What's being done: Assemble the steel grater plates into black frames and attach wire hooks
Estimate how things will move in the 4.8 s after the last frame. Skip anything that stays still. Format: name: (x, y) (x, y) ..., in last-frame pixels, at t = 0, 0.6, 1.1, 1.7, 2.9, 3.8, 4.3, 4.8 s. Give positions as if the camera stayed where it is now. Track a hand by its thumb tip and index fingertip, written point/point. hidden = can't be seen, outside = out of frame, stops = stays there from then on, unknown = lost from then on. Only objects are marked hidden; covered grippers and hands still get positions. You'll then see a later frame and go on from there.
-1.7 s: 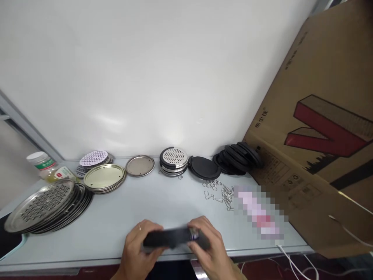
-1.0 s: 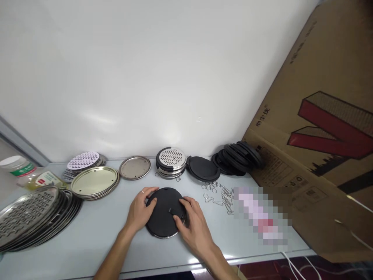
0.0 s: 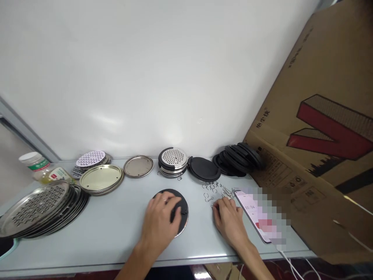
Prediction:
small wire hook: hidden hidden hidden (194, 211) (182, 220) (182, 235) (182, 238) (183, 240)
small wire connecting ring: hidden hidden hidden (183, 209) (179, 218) (180, 236) (180, 238) (182, 241)
left hand: (176, 207)/(180, 200) (208, 197)/(205, 189) unknown
right hand: (217, 207)/(216, 210) (217, 208)/(215, 210) (213, 210)/(212, 215) (194, 211)/(195, 207) (180, 219)/(179, 226) (183, 233)/(176, 235) (180, 233)/(178, 239) (182, 235)/(179, 238)

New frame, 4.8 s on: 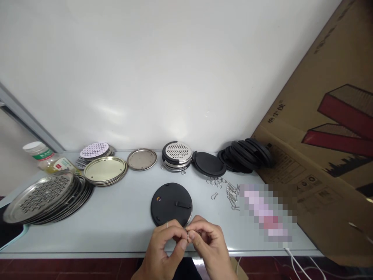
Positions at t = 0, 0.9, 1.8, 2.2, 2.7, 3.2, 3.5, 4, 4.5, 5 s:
small wire hook: (189, 235) (195, 205) (194, 211) (194, 219) (192, 219) (191, 216) (193, 217) (192, 222) (191, 216) (188, 217)
small wire connecting ring: (187, 236) (191, 233) (191, 221) (193, 222) (191, 220) (188, 214) (190, 216) (189, 222) (189, 215) (185, 217)
left hand: (186, 238)/(187, 246) (185, 234)/(186, 243) (181, 227)/(187, 230) (183, 228)/(189, 232) (182, 224)/(187, 229) (182, 217)/(186, 218) (186, 220)/(190, 224) (188, 222)/(194, 224) (186, 212)/(193, 211) (182, 218)/(187, 227)
right hand: (188, 229)/(184, 232) (199, 203)/(192, 200) (199, 207)/(194, 206) (197, 215)/(194, 221) (199, 224)/(189, 228) (194, 219)/(189, 218) (196, 217)/(194, 218) (202, 226)/(192, 224) (199, 227)/(189, 220) (195, 219)/(188, 217)

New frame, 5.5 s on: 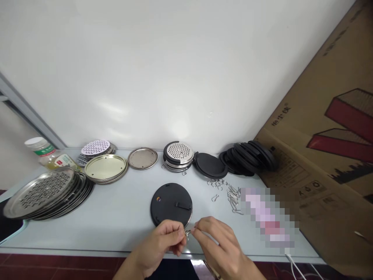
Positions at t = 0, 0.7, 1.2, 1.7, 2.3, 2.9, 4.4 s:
round steel grater plate in black frame: (171, 206) (171, 206) (171, 206) (171, 206) (178, 209) (192, 222) (194, 219)
small wire hook: (190, 231) (195, 231) (192, 225) (203, 226) (201, 211) (204, 199) (203, 200)
small wire connecting ring: (187, 234) (192, 236) (191, 229) (205, 215) (198, 210) (200, 197) (201, 198)
left hand: (188, 229)/(182, 245) (190, 240)/(188, 247) (187, 234)/(193, 236) (187, 234)/(194, 221) (173, 235)/(174, 197) (188, 221)/(187, 206) (199, 215)/(202, 194)
right hand: (203, 238)/(189, 233) (210, 237)/(197, 236) (197, 224)/(193, 220) (200, 217)/(194, 230) (202, 211)/(195, 214) (207, 200)/(201, 202) (208, 204)/(206, 211)

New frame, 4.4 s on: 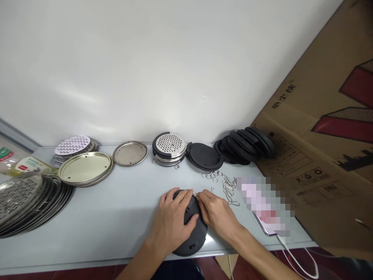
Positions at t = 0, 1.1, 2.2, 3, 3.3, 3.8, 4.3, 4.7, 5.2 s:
right hand: (202, 200)/(200, 207) (203, 201)/(199, 208) (202, 200)/(200, 207) (206, 202)/(203, 208) (206, 203)/(203, 208) (205, 201)/(200, 205) (205, 202)/(202, 207) (206, 203)/(201, 206) (209, 204)/(201, 205)

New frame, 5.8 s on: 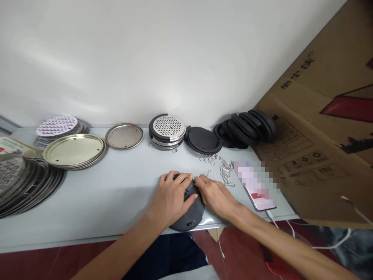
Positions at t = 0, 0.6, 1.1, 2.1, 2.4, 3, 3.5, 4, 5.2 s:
round steel grater plate in black frame: (183, 202) (183, 202) (183, 202) (174, 203) (165, 206) (166, 207) (167, 205) (167, 204) (168, 201)
small wire hook: (194, 180) (195, 180) (197, 182) (194, 180) (177, 182) (174, 176) stops
small wire connecting ring: (192, 179) (193, 180) (195, 181) (192, 176) (174, 180) (171, 175) stops
left hand: (194, 193)/(194, 177) (194, 194)/(196, 178) (195, 196)/(197, 180) (178, 186)/(177, 175) (169, 180)/(174, 177) (172, 198)/(172, 175) (176, 213)/(169, 178) (176, 214)/(171, 178) (178, 214)/(174, 178)
right hand: (203, 187)/(197, 189) (200, 187)/(199, 191) (201, 189)/(201, 193) (198, 183)/(200, 191) (180, 183)/(179, 190) (179, 179)/(170, 179) (179, 181)/(166, 177) (179, 182)/(167, 178) (180, 183)/(170, 182)

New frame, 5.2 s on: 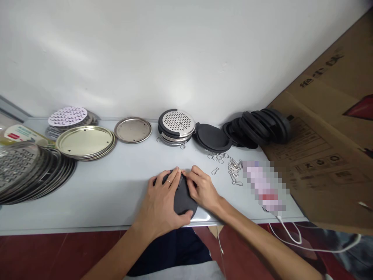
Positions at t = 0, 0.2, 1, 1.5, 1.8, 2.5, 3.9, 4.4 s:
round steel grater plate in black frame: (177, 196) (177, 196) (175, 198) (175, 198) (173, 201) (159, 185) (176, 118) (176, 118)
small wire hook: (183, 172) (186, 173) (186, 174) (194, 169) (190, 171) hidden hidden hidden
small wire connecting ring: (181, 171) (183, 171) (183, 173) (189, 172) (186, 174) hidden hidden hidden
left hand: (188, 209)/(184, 173) (188, 209)/(185, 172) (188, 211)/(185, 173) (184, 221)/(185, 176) (175, 225)/(184, 199) (141, 170)/(143, 165) (135, 155)/(135, 143) (130, 143)/(134, 143)
right hand: (189, 178)/(179, 177) (190, 179)/(181, 176) (192, 177)/(186, 180) (196, 166)/(194, 165) (209, 177)/(206, 173) (209, 181)/(203, 175) (198, 181)/(200, 170) (198, 179)/(198, 170)

